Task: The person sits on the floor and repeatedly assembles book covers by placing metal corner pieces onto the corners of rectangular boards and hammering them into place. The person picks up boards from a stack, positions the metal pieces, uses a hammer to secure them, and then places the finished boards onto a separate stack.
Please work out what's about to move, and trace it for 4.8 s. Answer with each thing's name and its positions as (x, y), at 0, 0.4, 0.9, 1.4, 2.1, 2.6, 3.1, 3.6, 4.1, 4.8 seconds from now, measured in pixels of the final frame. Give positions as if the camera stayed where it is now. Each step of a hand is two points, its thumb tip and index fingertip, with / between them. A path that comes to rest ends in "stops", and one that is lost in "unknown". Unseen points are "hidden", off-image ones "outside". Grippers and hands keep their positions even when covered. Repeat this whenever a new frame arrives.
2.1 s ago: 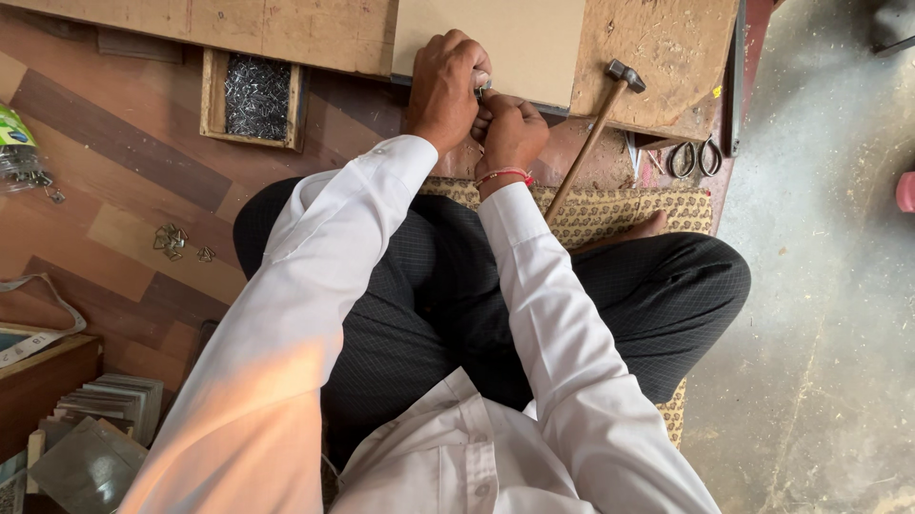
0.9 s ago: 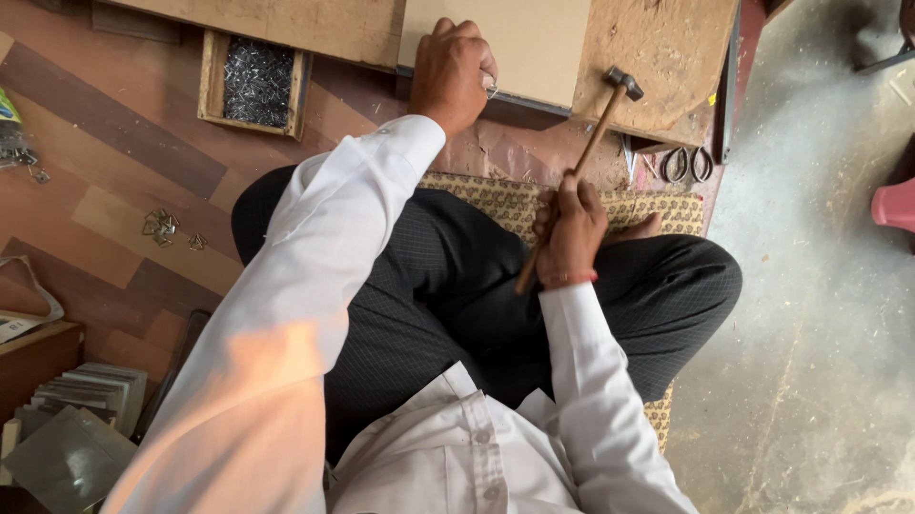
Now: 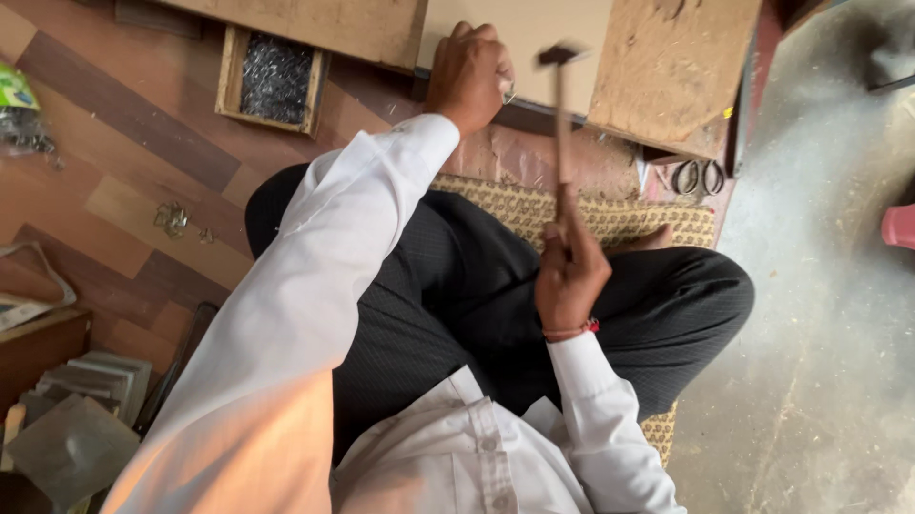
wooden-handled hammer: (563, 147) (566, 148) (577, 174) (575, 173) (555, 147) (522, 155) (589, 166) (580, 186) (519, 163) (566, 150)
left hand: (504, 77)/(502, 81) (497, 73)/(502, 73) (278, 92)/(286, 85) (273, 69)/(277, 74) (466, 62)/(474, 63) (461, 65)/(473, 64) (443, 54)/(449, 46) (449, 64)/(448, 56) stops
right hand: (555, 226)/(570, 192) (546, 221)/(569, 185) (560, 214)/(570, 187) (557, 212)/(563, 189) (532, 225)/(554, 188) (521, 226)/(535, 191) (557, 214)/(585, 180) (552, 232)/(582, 199) (516, 232)/(528, 195) (539, 225)/(563, 192)

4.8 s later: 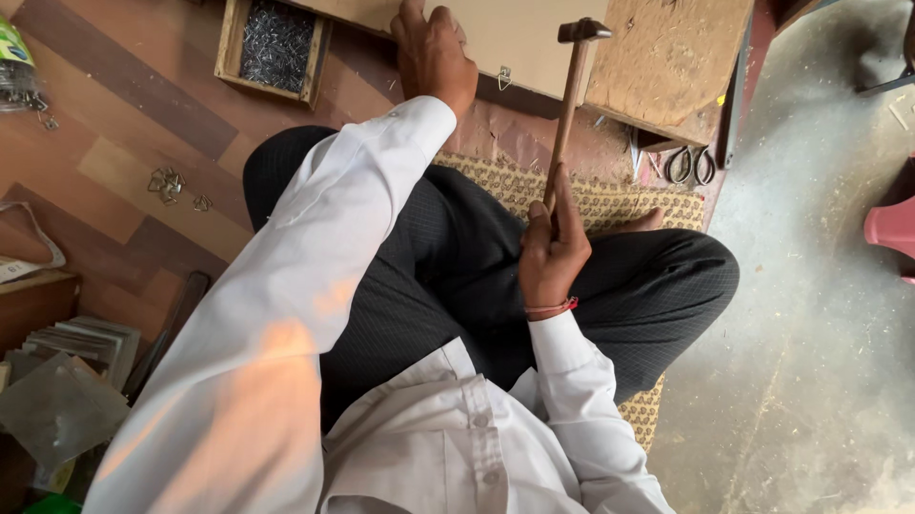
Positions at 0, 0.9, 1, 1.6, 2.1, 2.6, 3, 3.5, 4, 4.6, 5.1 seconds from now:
wooden-handled hammer: (563, 128) (625, 145) (635, 146) (641, 151) (627, 148) (549, 123) (557, 118) (535, 125) (572, 98) (550, 92) (618, 167)
left hand: (450, 49)/(453, 39) (488, 44)/(492, 43) (491, 49)/(494, 50) (494, 70)/(495, 72) (496, 69)/(500, 73) (502, 69)/(502, 72) (499, 69)/(501, 73) (484, 57)/(487, 64) (483, 58)/(490, 63) (476, 56)/(487, 53) (483, 96)/(515, 28)
right hand: (534, 204)/(559, 170) (557, 202)/(572, 173) (556, 202)/(571, 173) (552, 204)/(550, 184) (545, 209)/(554, 187) (533, 223)/(546, 180) (537, 215)/(553, 183) (533, 218)/(548, 181) (558, 219)/(579, 183) (551, 210)/(570, 178) (572, 201)/(592, 176)

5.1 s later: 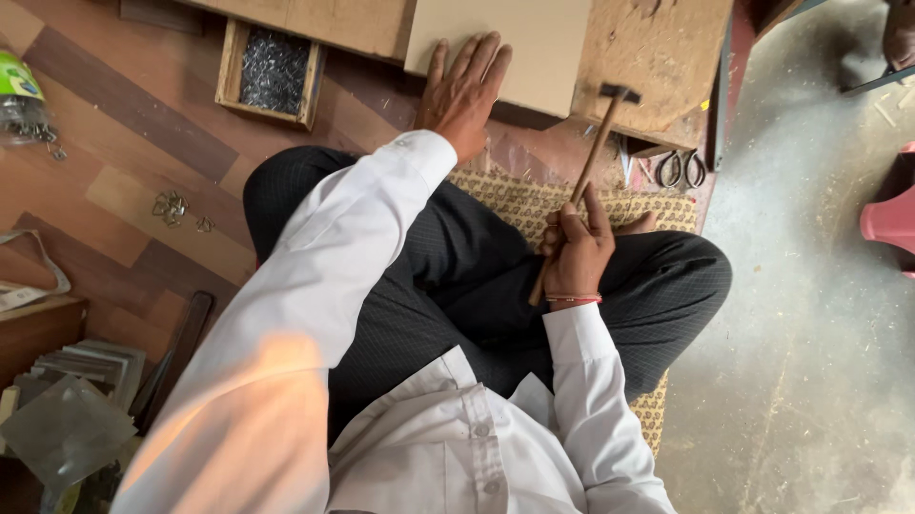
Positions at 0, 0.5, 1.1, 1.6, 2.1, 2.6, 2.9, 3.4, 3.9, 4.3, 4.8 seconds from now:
wooden-handled hammer: (588, 171) (660, 203) (595, 183) (376, 135) (311, 134) (524, 145) (636, 151) (895, 330) stops
tan rectangular board: (499, 36) (506, 14) (459, 22) (471, 29) (474, 11) (472, 2) outside outside (573, 75) outside outside
left hand: (473, 112)/(500, 46) (502, 63)/(505, 41) (434, 57)/(429, 73) (445, 44)/(419, 50) (448, 46)/(419, 53) (426, 29)/(399, 49) (413, 0)/(398, 14) (449, 43)/(455, 27) (387, 1)/(457, 9) (428, 20)/(460, 38) (436, 16)/(455, 29)
right hand: (565, 209)/(583, 185) (552, 203)/(568, 178) (547, 214)/(574, 182) (529, 208)/(541, 175) (525, 206)/(528, 166) (573, 183)/(586, 150) (565, 175)/(581, 159) (633, 149)/(605, 128) (669, 104)/(651, 72) outside (553, 116)/(594, 73)

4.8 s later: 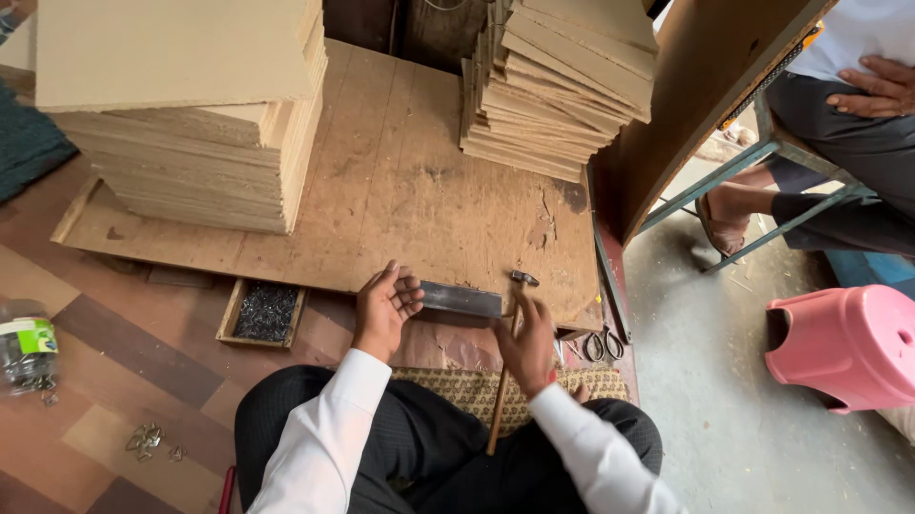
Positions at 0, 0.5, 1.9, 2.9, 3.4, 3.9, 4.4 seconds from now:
wooden-handled hammer: (506, 357) (542, 273) hidden (552, 277) stops
tan rectangular board: (174, 40) (174, 40) (532, 237) (395, 187) (432, 192) (429, 227) (444, 257)
left hand: (392, 265)/(406, 271) (225, 183)/(199, 179) (416, 289)/(413, 282) (384, 195)/(378, 193) (376, 208)/(377, 200) (418, 264)/(400, 250) (374, 303)/(375, 283)
right hand: (489, 322)/(512, 289) (533, 300)/(535, 288) (554, 285)/(540, 276) (541, 286)/(529, 282) (547, 283)/(537, 281) (527, 291)/(524, 286) (482, 318)/(486, 300)

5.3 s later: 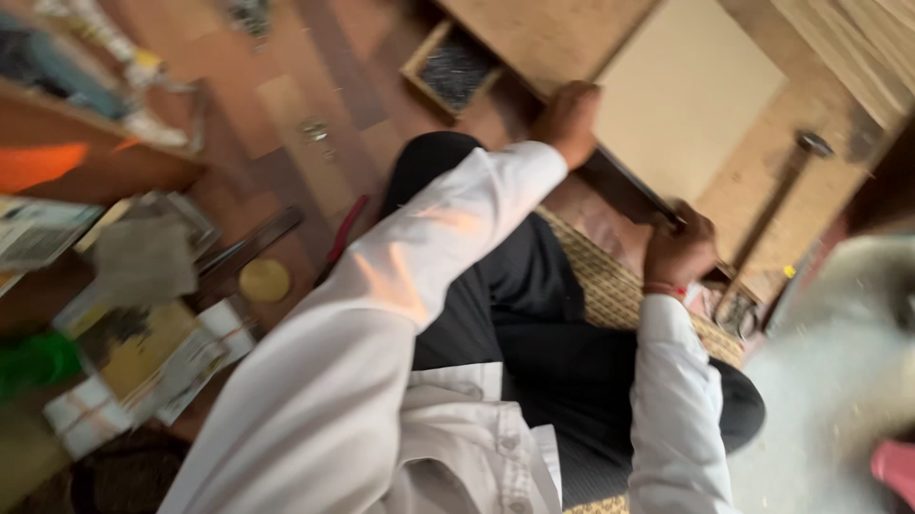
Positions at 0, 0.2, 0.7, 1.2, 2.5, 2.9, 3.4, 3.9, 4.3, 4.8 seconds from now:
tan rectangular board: (683, 100) (679, 127) stops
small metal hanger: hidden hidden (318, 131) hidden (620, 174) stops
left hand: (588, 110)/(606, 89) (579, 113)/(585, 74) (305, 124)/(320, 114) (329, 95)/(328, 84) (617, 160)/(615, 162) (615, 160)/(615, 163) (615, 157)/(615, 160) (561, 73)/(559, 68) (441, 99)/(454, 95) (453, 88)/(454, 80)
right hand: (661, 215)/(682, 205) (665, 218)/(684, 208) (571, 240)/(584, 228) (566, 239)/(575, 227) (617, 182)/(607, 179) (619, 183)/(607, 179) (625, 177)/(609, 180) (624, 170)/(613, 176) stops

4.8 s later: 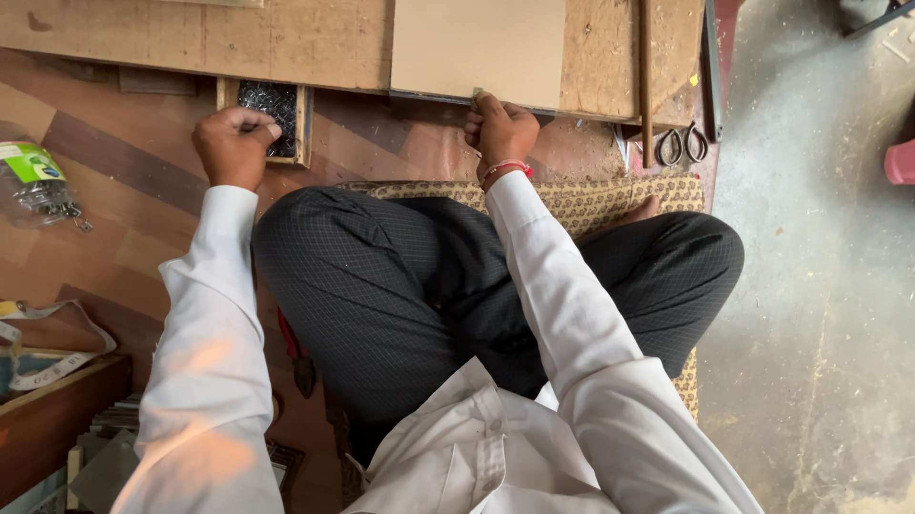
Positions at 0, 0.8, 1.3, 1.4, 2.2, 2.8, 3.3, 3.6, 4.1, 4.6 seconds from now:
wooden-handled hammer: (646, 69) (646, 69) (646, 69) (646, 69) (646, 69) (646, 69) (646, 69) (646, 69) (646, 69) (626, 65)
left hand: (277, 123)/(271, 116) (265, 118)/(264, 113) (352, 75)/(352, 79) (420, 70)/(422, 72) (467, 86)/(472, 85) (476, 88)/(476, 90) stops
right hand: (481, 88)/(476, 103) (485, 91)/(476, 105) (487, 88)/(477, 102) (488, 84)/(477, 100) (489, 87)/(475, 99) (488, 85)/(473, 92) (487, 87)/(473, 98) (486, 84)/(473, 104) (482, 82)/(477, 103) (639, 87)/(651, 66)

